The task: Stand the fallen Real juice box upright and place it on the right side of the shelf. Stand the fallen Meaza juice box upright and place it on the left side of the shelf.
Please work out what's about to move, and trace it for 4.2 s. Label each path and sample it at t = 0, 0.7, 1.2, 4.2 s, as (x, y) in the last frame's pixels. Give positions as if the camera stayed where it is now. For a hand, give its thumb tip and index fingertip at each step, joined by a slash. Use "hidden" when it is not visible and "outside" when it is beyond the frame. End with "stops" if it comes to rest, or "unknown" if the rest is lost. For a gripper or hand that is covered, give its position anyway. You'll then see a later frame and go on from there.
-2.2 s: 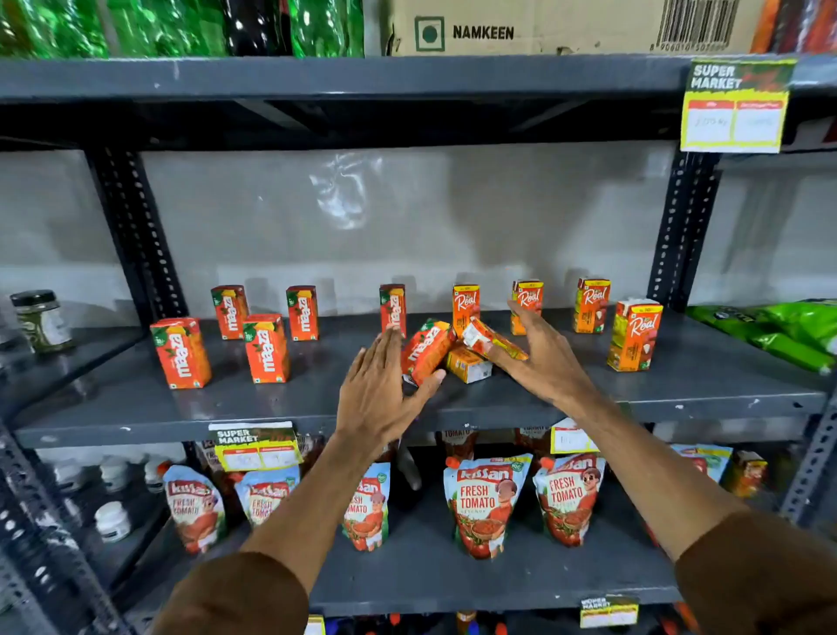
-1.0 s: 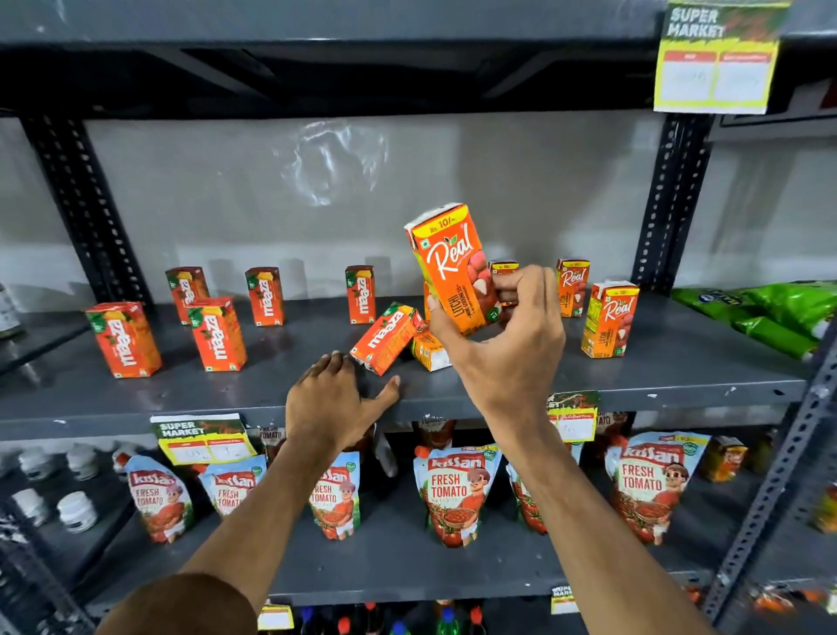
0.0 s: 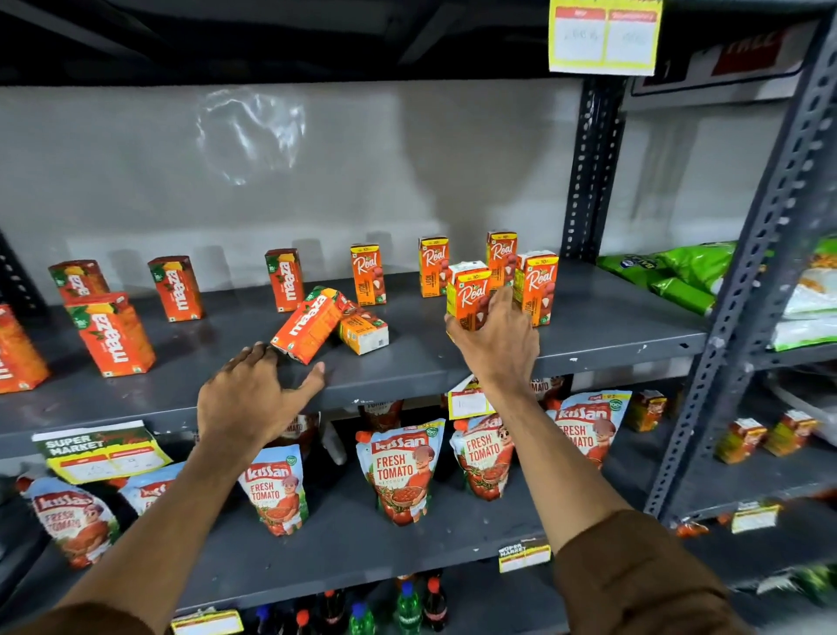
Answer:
left hand: (325, 373)/(277, 376) (327, 371)/(273, 365) (277, 390)/(250, 347) (282, 400)/(244, 348)
right hand: (447, 309)/(496, 291) (384, 317)/(444, 291) (241, 331)/(339, 292) (250, 330)/(307, 303)

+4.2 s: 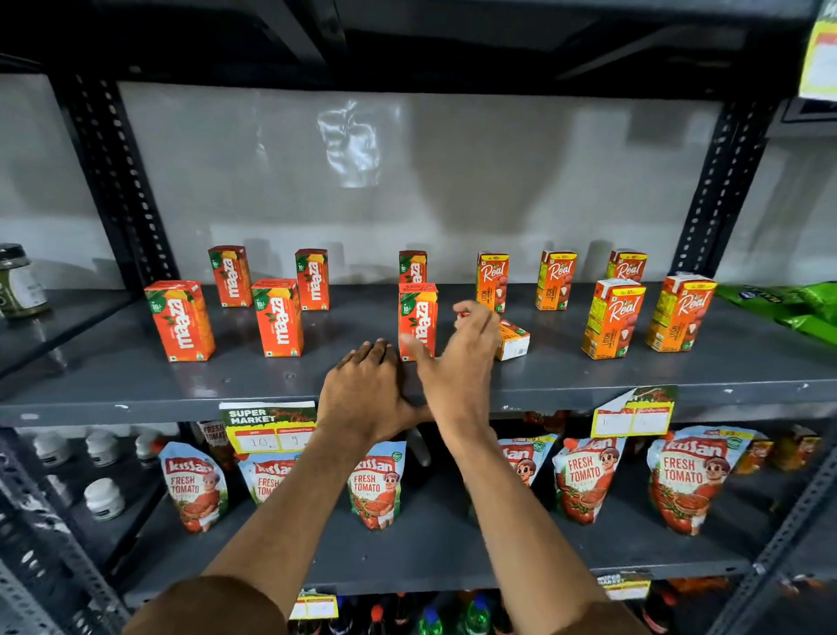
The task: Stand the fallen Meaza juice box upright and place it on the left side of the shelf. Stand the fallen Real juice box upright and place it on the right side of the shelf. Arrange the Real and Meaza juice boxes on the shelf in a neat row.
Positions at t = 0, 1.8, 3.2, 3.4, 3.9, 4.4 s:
orange Real juice box: (507, 340) (626, 253) (519, 312) (520, 315) (520, 315) (510, 312)
left hand: (442, 397)/(388, 342) (455, 400)/(390, 335) (457, 401)/(391, 341) (458, 401)/(382, 331) (561, 342)/(504, 297) (538, 340)/(495, 340)
right hand: (415, 327)/(463, 306) (587, 290)/(659, 280) (484, 335)/(544, 322) (481, 340)/(550, 320) (575, 327)/(634, 317) (586, 343)/(628, 324)

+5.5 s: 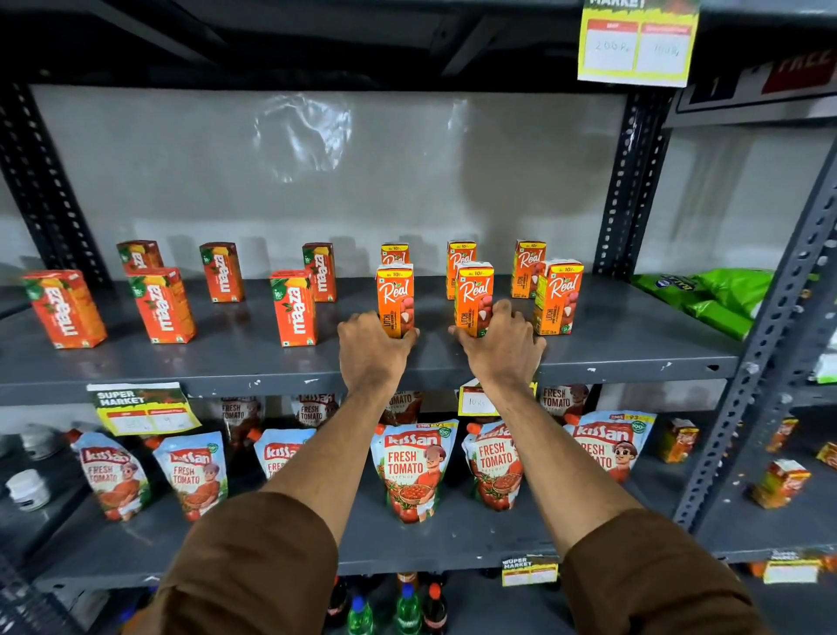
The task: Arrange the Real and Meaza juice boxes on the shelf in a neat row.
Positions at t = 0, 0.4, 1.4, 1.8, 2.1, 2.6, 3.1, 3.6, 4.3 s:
left hand: (421, 325)/(382, 319) (429, 321)/(363, 294) (500, 328)/(453, 324) (496, 325)/(458, 327) (502, 325)/(460, 325) (497, 309)/(458, 299) (239, 307)/(218, 308) (202, 331)/(129, 317) (196, 331)/(140, 314)
right hand: (451, 321)/(495, 308) (459, 318)/(507, 298) (526, 314)/(569, 308) (524, 314)/(570, 307) (524, 313)/(572, 305) (517, 285)/(582, 261) (262, 307)/(305, 274) (271, 334)/(342, 307) (261, 325)/(317, 313)

